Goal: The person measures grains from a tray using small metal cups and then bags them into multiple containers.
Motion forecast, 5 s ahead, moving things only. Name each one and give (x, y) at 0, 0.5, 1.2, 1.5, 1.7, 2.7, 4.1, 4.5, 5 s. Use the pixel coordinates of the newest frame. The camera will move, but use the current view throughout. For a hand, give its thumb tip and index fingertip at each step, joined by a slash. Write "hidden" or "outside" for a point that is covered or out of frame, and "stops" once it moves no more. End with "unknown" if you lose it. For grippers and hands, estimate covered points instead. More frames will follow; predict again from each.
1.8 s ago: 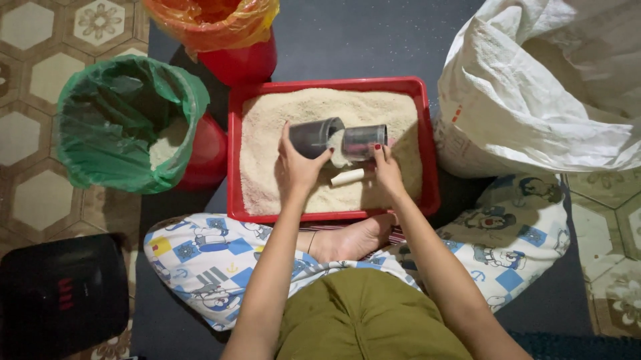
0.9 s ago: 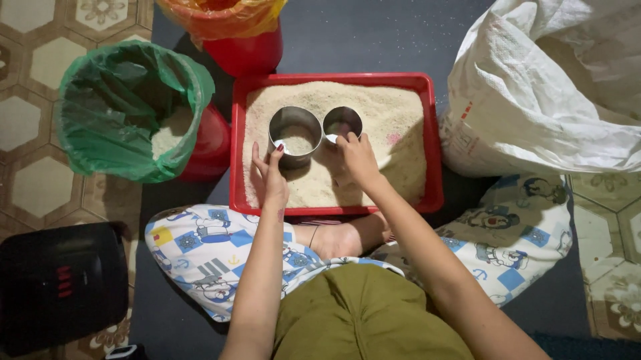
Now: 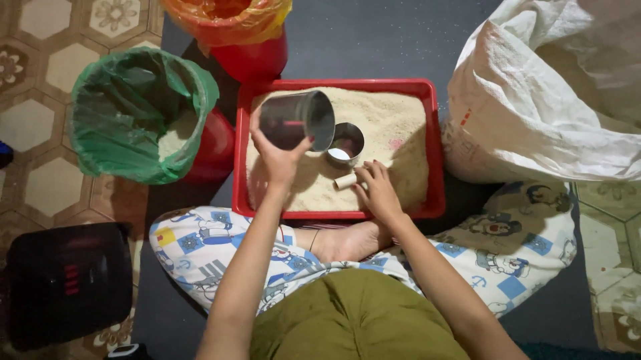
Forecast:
large dark metal cup: (296, 121) (335, 112) (285, 130) (290, 142) (294, 137) stops
small shiny steel cup: (346, 144) (346, 144) (346, 144) (346, 144) (346, 144) (346, 144) (348, 147) (312, 169) (98, 206)
short white tube: (351, 180) (351, 180) (357, 176) (356, 131) (354, 128) (377, 164) (379, 150) stops
left hand: (317, 138)/(260, 106) (341, 148)/(327, 102) (307, 145)/(256, 118) (315, 162)/(284, 131) (316, 172)/(299, 151) (332, 192)/(332, 169) (372, 159)/(330, 136) (340, 182)/(293, 151) (138, 204)/(49, 215)
right hand: (353, 186)/(354, 170) (355, 186)/(356, 170) (358, 185)/(359, 170) (342, 138)/(340, 124) (340, 133)/(338, 122) (377, 179)/(384, 159) (366, 170)/(380, 160) (363, 185)/(374, 162) (370, 184)/(375, 156)

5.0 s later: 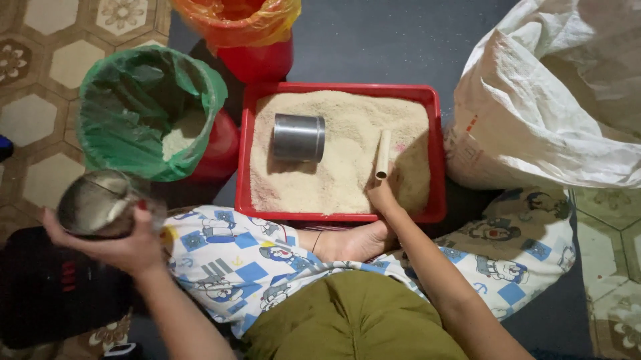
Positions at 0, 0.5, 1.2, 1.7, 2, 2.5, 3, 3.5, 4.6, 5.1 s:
small shiny steel cup: (102, 205) (112, 179) (133, 141) (177, 124) (342, 167) (375, 153) (334, 200) (390, 145) (349, 147) (346, 150)
short white tube: (384, 155) (378, 156) (391, 152) (408, 156) stops
left hand: (140, 204)/(50, 213) (140, 189)/(74, 144) (121, 172)/(103, 129) (189, 165)/(169, 89) (339, 194)/(352, 140) (337, 167)/(322, 127) (328, 147)/(282, 117) (331, 156)/(299, 122) (293, 147)/(270, 149) (291, 148)/(268, 151)
right hand: (370, 187)/(375, 159) (369, 184)/(372, 162) (364, 182)/(376, 158) (378, 172)/(385, 159) (378, 166)/(370, 162) (377, 176)/(374, 177) (347, 228)/(345, 214) (387, 154)/(394, 152) (341, 168)/(346, 166) (385, 175)/(393, 158)

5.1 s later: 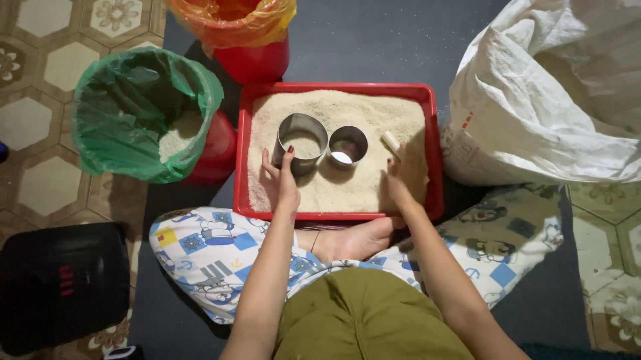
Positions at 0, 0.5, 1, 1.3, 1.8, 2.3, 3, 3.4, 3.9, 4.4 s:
large dark metal cup: (299, 142) (298, 142) (304, 126) (326, 118) (300, 113) (282, 151) (287, 155) stops
small shiny steel cup: (347, 147) (347, 147) (347, 147) (347, 147) (347, 147) (347, 147) (350, 144) (308, 162) (109, 246) (119, 183)
short white tube: (395, 147) (395, 147) (395, 147) (399, 147) (399, 135) (354, 125) (369, 176) (363, 179) (361, 182) (360, 183)
left hand: (292, 147)/(268, 150) (290, 147)/(267, 150) (327, 146)/(278, 115) (344, 149)/(317, 106) (328, 135)/(271, 106) (307, 161)/(274, 140) (363, 163)/(340, 123) (330, 175)/(285, 142) (127, 239)/(39, 257) (148, 176)/(69, 141)
right hand: (385, 174)/(393, 156) (399, 168)/(406, 154) (399, 165)/(405, 151) (398, 165)/(403, 152) (393, 152)/(398, 140) (354, 137)/(345, 124) (362, 184)/(359, 171) (363, 187)/(359, 173) (365, 188)/(364, 176) (366, 190)/(363, 178)

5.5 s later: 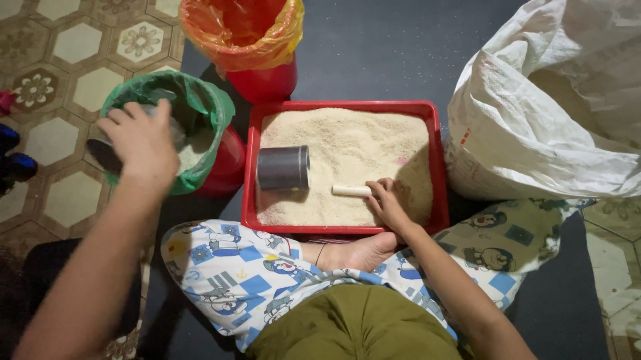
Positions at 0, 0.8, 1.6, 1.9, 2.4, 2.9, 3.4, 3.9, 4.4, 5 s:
large dark metal cup: (283, 168) (283, 168) (283, 168) (283, 168) (283, 168) (283, 168) (283, 168) (283, 168) (309, 143) (335, 143)
small shiny steel cup: (150, 135) (368, 172) (396, 168) (395, 166) (397, 162) (394, 163) (394, 165) (397, 158) (377, 145) (381, 150)
red bin with green bag liner: (172, 133) (172, 133) (170, 161) (168, 154) stops
red bin with orange bag liner: (246, 43) (246, 43) (246, 43) (251, 41) (229, 40) (193, 58) stops
left hand: (163, 150)/(158, 110) (265, 151)/(249, 118) (208, 170)/(199, 147) (240, 68)/(233, 42) (232, 56)/(231, 52) (213, 73)/(211, 70) (209, 74)/(210, 71) (268, 113)/(246, 83) (338, 159)/(302, 126) (359, 162)/(327, 126)
right hand: (368, 197)/(366, 184) (380, 195)/(379, 193) (395, 178)/(406, 181) (396, 185)/(399, 181) (396, 183)/(399, 178) (392, 183)/(395, 178) (393, 183)/(395, 178) (396, 175)/(399, 172) (379, 156)/(382, 160) (388, 156)/(393, 153)

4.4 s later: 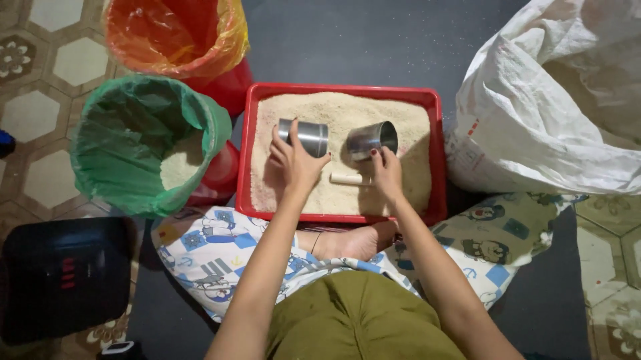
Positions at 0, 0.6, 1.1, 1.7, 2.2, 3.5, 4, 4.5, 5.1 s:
large dark metal cup: (302, 138) (329, 139) (302, 143) (297, 145) (307, 121) (280, 147) (282, 147) (288, 152) (288, 152)
small shiny steel cup: (372, 141) (374, 146) (354, 153) (342, 148) (342, 148) (342, 148) (342, 148) (346, 146) (129, 246)
short white tube: (356, 179) (356, 179) (356, 179) (356, 179) (356, 179) (359, 134) (344, 163) (359, 178) (355, 187)
left hand: (331, 155)/(294, 119) (352, 157)/(320, 121) (298, 148)/(272, 145) (293, 151)/(261, 144) (329, 150)/(294, 113) (309, 166)/(276, 139) (315, 151)/(291, 128) (360, 166)/(336, 127) (161, 245)/(68, 255)
right hand: (373, 152)/(375, 156) (381, 152)/(387, 149) (352, 173)/(354, 172) (341, 163)/(341, 164) (344, 190)/(347, 173) (351, 142)/(348, 132) (343, 173)/(337, 160) (354, 189)/(356, 177) (358, 189)/(361, 179)

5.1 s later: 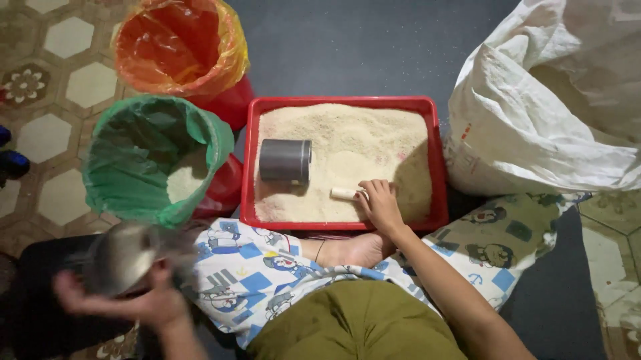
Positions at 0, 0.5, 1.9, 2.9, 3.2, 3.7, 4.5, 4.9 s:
large dark metal cup: (285, 161) (285, 161) (285, 161) (291, 154) (284, 149) (318, 148) (304, 149) (303, 152)
small shiny steel cup: (128, 260) (95, 238) (247, 163) (342, 128) (369, 143) (387, 155) (352, 156) (345, 151)
left hand: (160, 258)/(70, 271) (115, 211)/(38, 216) (262, 187)/(252, 126) (325, 163)/(284, 139) (318, 165)/(275, 139) (340, 168)/(311, 136) (298, 158)/(275, 157) (295, 160)/(272, 160)
right hand: (358, 195)/(360, 185) (357, 197)/(359, 187) (352, 189)/(354, 176) (348, 140)/(346, 143) (372, 156)/(373, 156) (391, 157)/(398, 156) (348, 175)/(349, 175) (343, 167)/(343, 167)

